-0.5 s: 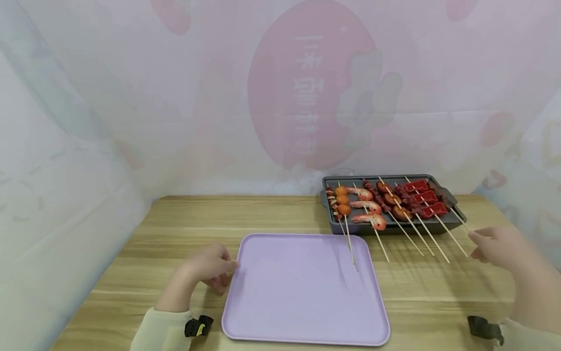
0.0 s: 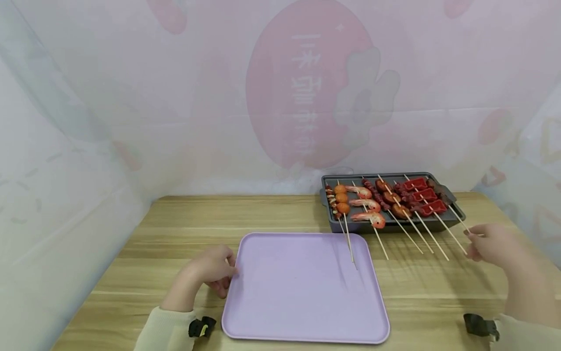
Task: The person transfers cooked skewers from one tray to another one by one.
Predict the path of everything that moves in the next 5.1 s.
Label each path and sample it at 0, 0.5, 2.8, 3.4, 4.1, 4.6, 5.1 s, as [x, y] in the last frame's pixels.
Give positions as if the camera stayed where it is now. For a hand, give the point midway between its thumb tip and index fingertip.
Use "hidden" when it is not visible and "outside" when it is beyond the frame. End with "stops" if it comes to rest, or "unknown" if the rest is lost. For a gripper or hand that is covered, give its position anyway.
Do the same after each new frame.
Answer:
brown meat skewer: [444, 196] [444, 196] [470, 167] [441, 158] [362, 178] [333, 193] [288, 218]

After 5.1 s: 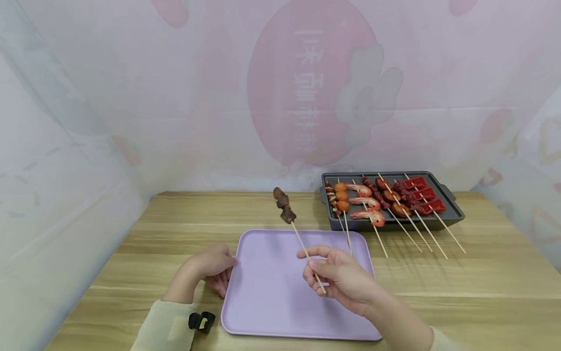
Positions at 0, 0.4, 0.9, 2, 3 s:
brown meat skewer: [288, 215] [272, 232] [263, 247] [248, 253] [245, 254]
right hand: [294, 258] [271, 270] [256, 281] [228, 297] [240, 282]

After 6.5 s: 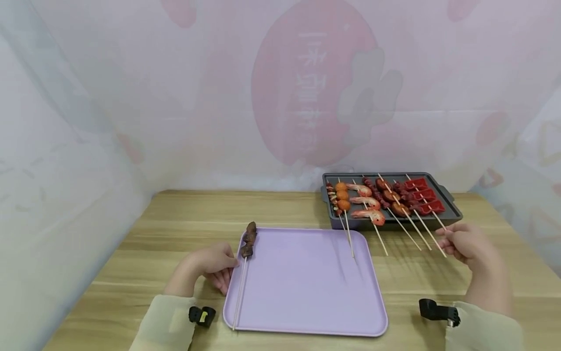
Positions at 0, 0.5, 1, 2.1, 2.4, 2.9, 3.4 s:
skewer with three bright red pieces: hidden hidden [432, 207] [430, 187] [421, 180] [406, 163] hidden

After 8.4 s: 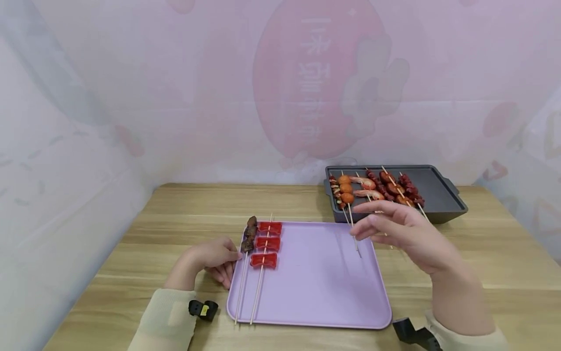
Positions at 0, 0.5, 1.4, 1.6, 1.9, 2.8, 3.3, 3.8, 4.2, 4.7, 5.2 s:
right hand: [353, 215] [402, 202] [437, 224] unknown

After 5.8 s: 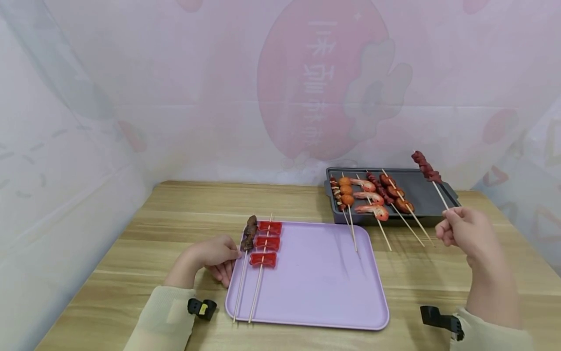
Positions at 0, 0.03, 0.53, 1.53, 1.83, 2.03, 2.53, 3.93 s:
dark red meat skewer: [433, 176] [432, 175] [413, 168] [360, 174] [343, 179] [337, 178] [327, 186] [308, 233]
right hand: [434, 213] [433, 212] [419, 207] [375, 213] [362, 216] [356, 218] [342, 224] [327, 261]

